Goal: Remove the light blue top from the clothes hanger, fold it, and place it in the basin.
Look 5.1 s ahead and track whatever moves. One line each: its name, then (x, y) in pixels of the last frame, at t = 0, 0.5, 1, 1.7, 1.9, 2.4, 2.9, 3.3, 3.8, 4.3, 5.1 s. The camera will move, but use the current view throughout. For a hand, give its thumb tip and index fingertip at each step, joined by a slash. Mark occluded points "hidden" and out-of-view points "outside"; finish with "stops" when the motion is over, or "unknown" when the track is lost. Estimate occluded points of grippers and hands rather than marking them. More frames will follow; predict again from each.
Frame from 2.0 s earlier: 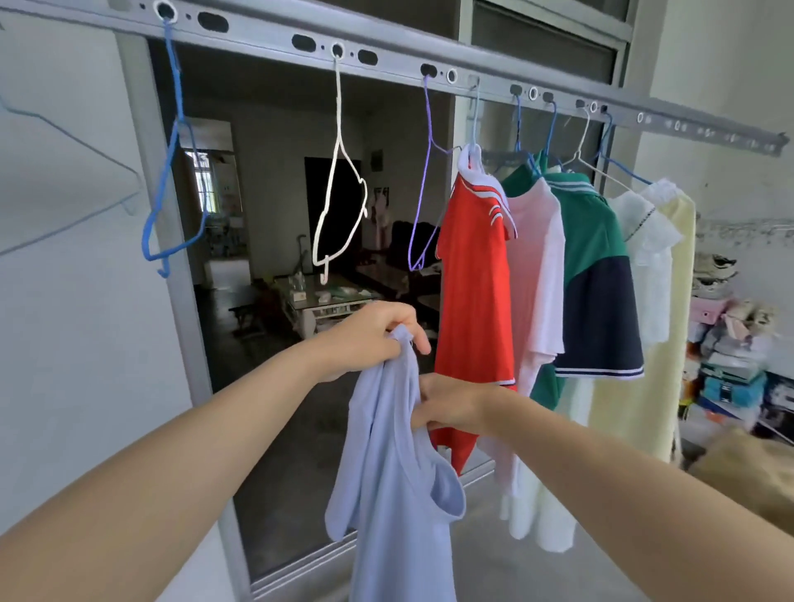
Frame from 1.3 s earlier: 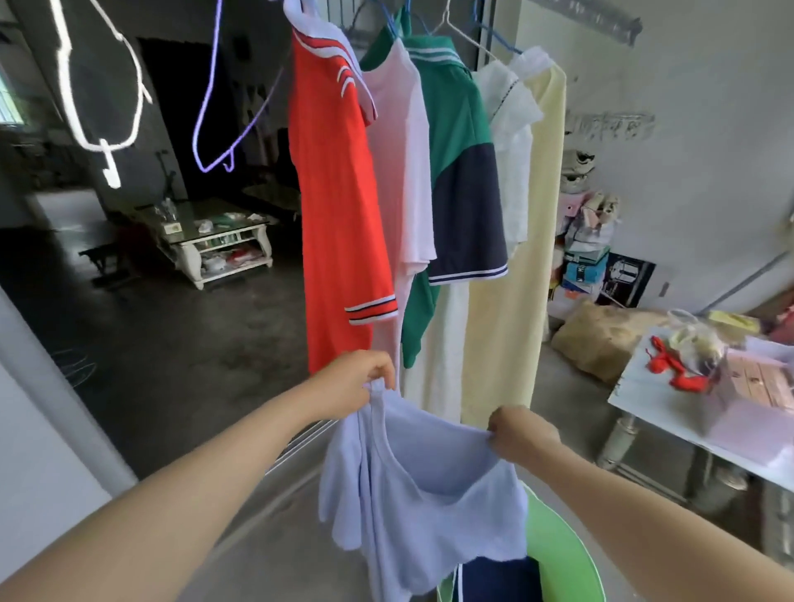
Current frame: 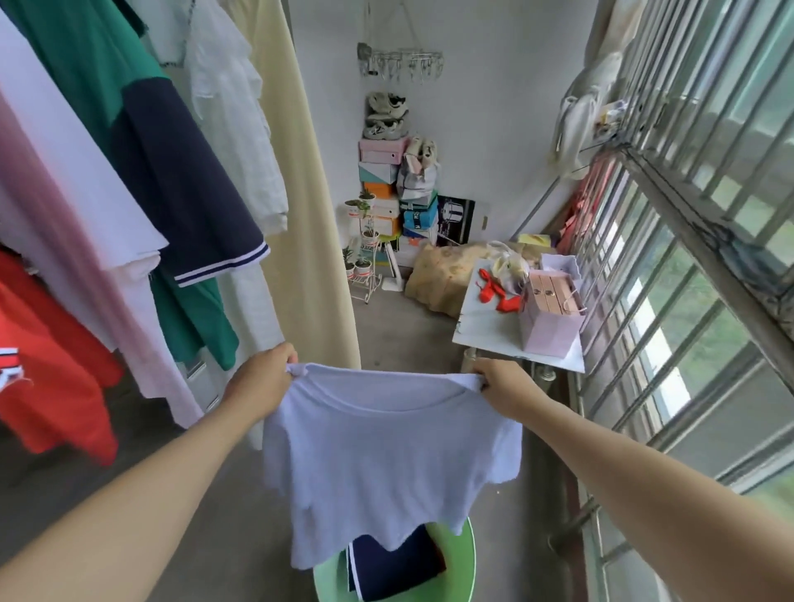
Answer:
light blue top: (387, 453) (388, 420) (365, 431) (405, 419) (414, 417) (417, 430) (402, 424) (405, 419) (410, 439) (395, 413) (378, 411)
left hand: (290, 365)/(286, 371) (286, 353)/(292, 365) (292, 345)/(288, 356) (325, 385)/(345, 367) (336, 380)/(346, 371) (366, 355)/(355, 365) (365, 350)/(361, 361) (401, 357)/(398, 365) (433, 385)/(419, 369) (394, 359)/(402, 355) (368, 337)/(389, 317)
right hand: (490, 384)/(480, 387) (492, 384)/(484, 396) (471, 391)/(456, 381) (482, 375)/(489, 385) (486, 374)/(503, 389) (490, 366)/(494, 373) (452, 364)/(450, 384) (436, 358)/(429, 386) (429, 357)/(426, 375) (429, 393)/(424, 377) (402, 420)/(402, 399)

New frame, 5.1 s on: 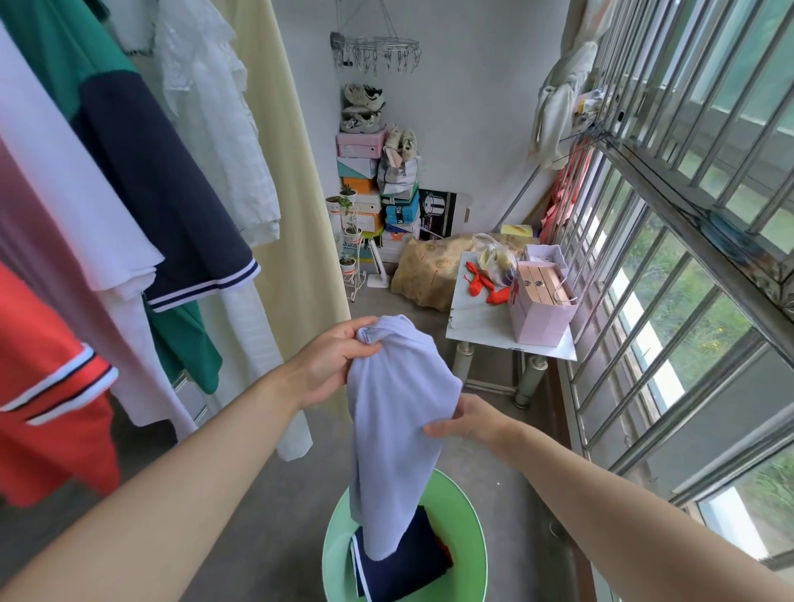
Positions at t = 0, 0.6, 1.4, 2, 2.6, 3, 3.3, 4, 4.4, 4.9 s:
light blue top: (397, 428) (414, 449) (399, 454) (406, 462) (398, 463) (421, 461) (420, 461) (419, 442) (411, 447) (424, 469)
left hand: (384, 351)/(403, 327) (360, 357)/(401, 390) (377, 407)/(384, 381) (384, 434)/(381, 396) (380, 421)/(374, 402) (407, 411)/(391, 392) (420, 404)/(407, 385) (362, 352)/(407, 381) (399, 418)/(383, 406) (395, 451)/(399, 406)
right hand: (421, 434)/(417, 410) (421, 373)/(416, 385) (440, 446)/(426, 408) (448, 433)/(436, 416) (448, 417)/(460, 424) (460, 390)/(443, 402) (450, 455)/(442, 437) (469, 378)/(436, 393) (450, 422)/(459, 401) (472, 460)/(434, 429)

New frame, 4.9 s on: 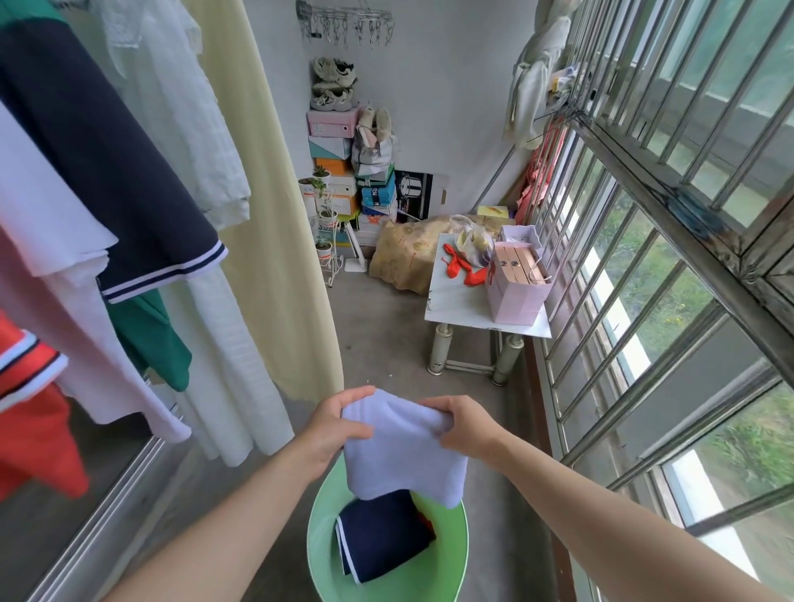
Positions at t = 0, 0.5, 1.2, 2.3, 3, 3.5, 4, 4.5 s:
light blue top: (403, 449) (384, 465) (359, 482) (442, 405) (403, 485) (383, 537) (375, 516) (378, 526)
left hand: (374, 433)/(377, 389) (348, 461)/(358, 415) (320, 463)/(317, 455) (377, 383)/(395, 407) (382, 473)/(382, 468) (372, 544)/(366, 532) (364, 534)/(335, 524) (357, 557)/(361, 533)
right hand: (450, 438)/(413, 410) (435, 451)/(411, 435) (419, 447)/(418, 454) (476, 395)/(439, 396) (419, 490)/(414, 487) (402, 551)/(399, 538) (402, 525)/(414, 512) (408, 538)/(400, 535)

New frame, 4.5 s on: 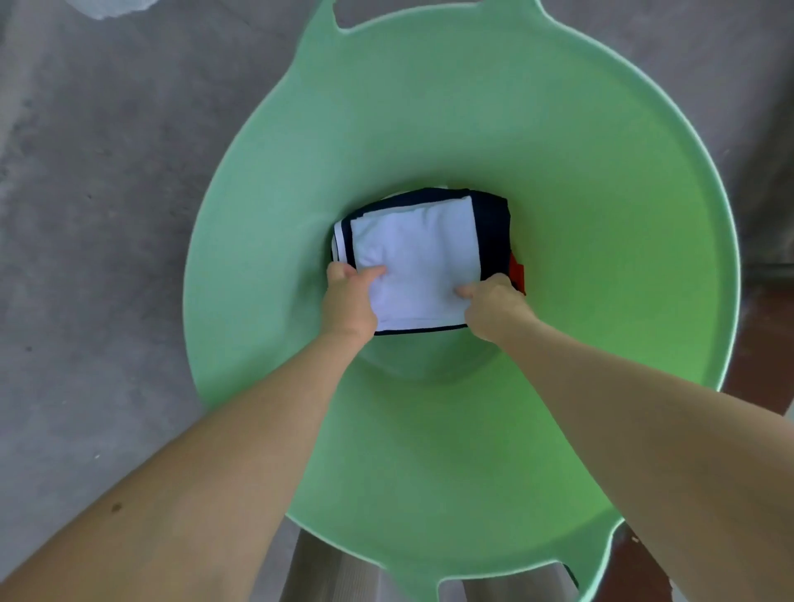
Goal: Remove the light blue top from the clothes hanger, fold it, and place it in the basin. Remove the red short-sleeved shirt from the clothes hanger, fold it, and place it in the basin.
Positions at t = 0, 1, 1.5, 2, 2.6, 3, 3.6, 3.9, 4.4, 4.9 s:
light blue top: (418, 264) (427, 308) (427, 308) hidden hidden hidden hidden hidden hidden hidden

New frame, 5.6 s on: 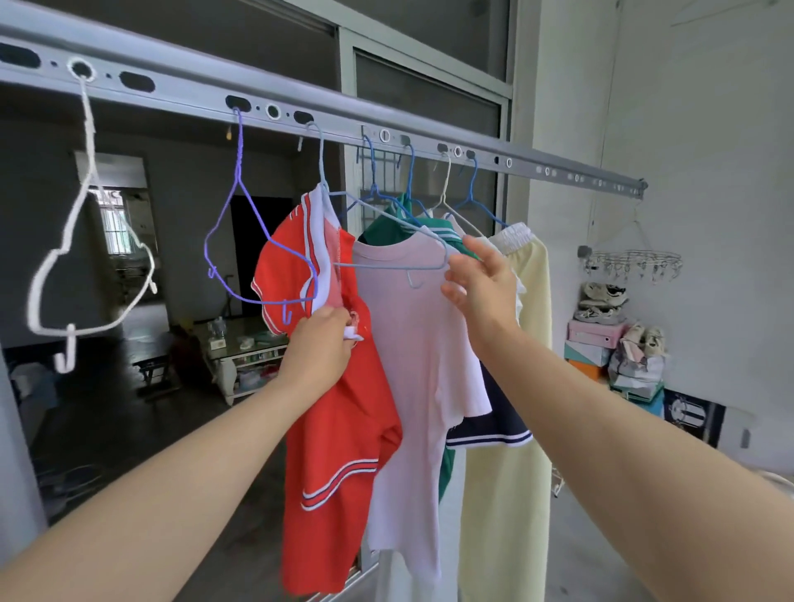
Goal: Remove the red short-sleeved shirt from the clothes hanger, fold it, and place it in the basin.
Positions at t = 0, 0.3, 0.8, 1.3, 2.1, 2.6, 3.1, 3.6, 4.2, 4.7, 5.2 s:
red short-sleeved shirt: (337, 403) (336, 404) (318, 400) (333, 389) (317, 490) outside outside outside outside outside outside
pale blue wire hanger: (354, 230) (344, 228) (313, 231) (363, 213) (331, 237) (331, 237) (331, 237) (331, 237) hidden hidden hidden
left hand: (349, 337)/(343, 331) (335, 324)/(351, 313) (315, 297)/(325, 269) (319, 304)/(342, 281) (308, 343)/(317, 347) (341, 490)/(370, 495) (448, 527)/(492, 516) (515, 569)/(503, 552) (510, 504)/(512, 512) (527, 489)/(515, 488) (523, 499)/(525, 511)
right hand: (454, 261)/(461, 239) (384, 311)/(403, 283) (325, 298)/(328, 282) (384, 238)/(363, 254) (401, 289)/(388, 282) (397, 489)/(382, 460) (522, 577)/(537, 587) (656, 584)/(676, 592) (676, 577)/(721, 593) outside outside

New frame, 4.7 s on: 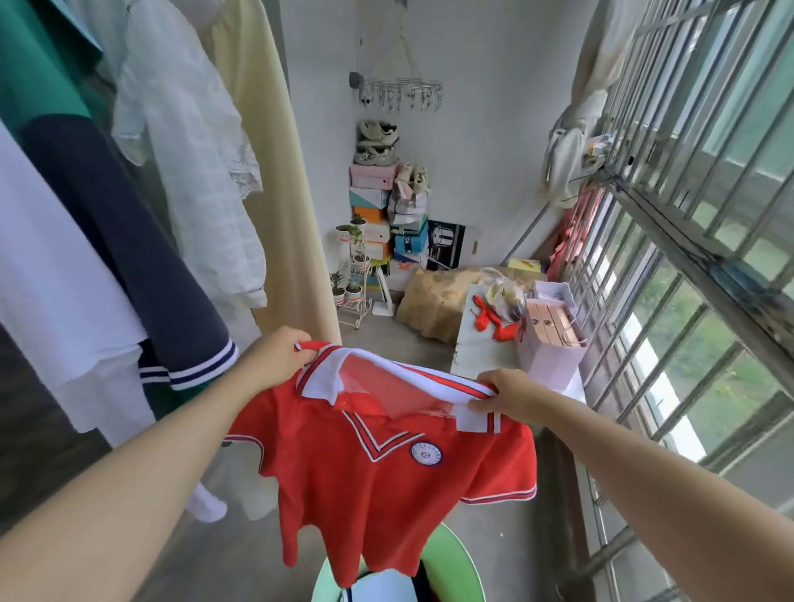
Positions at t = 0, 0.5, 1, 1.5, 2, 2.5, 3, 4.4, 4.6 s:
red short-sleeved shirt: (385, 459) (399, 441) (432, 461) (447, 461) (437, 458) (435, 468) (439, 462) (434, 453) (432, 454)
left hand: (309, 353)/(293, 359) (306, 364)/(309, 376) (338, 380)/(355, 377) (390, 401)/(373, 380) (388, 382)/(365, 368) (386, 382)/(376, 378) (429, 394)/(422, 392) (411, 382)/(429, 366) (408, 376)/(419, 355)
right hand: (471, 404)/(481, 400) (504, 392)/(493, 389) (514, 391)/(493, 388) (516, 413)/(507, 393) (504, 388)/(516, 391) (488, 379)/(489, 391) (455, 393)/(459, 403) (453, 453)/(444, 410) (455, 458)/(443, 434)

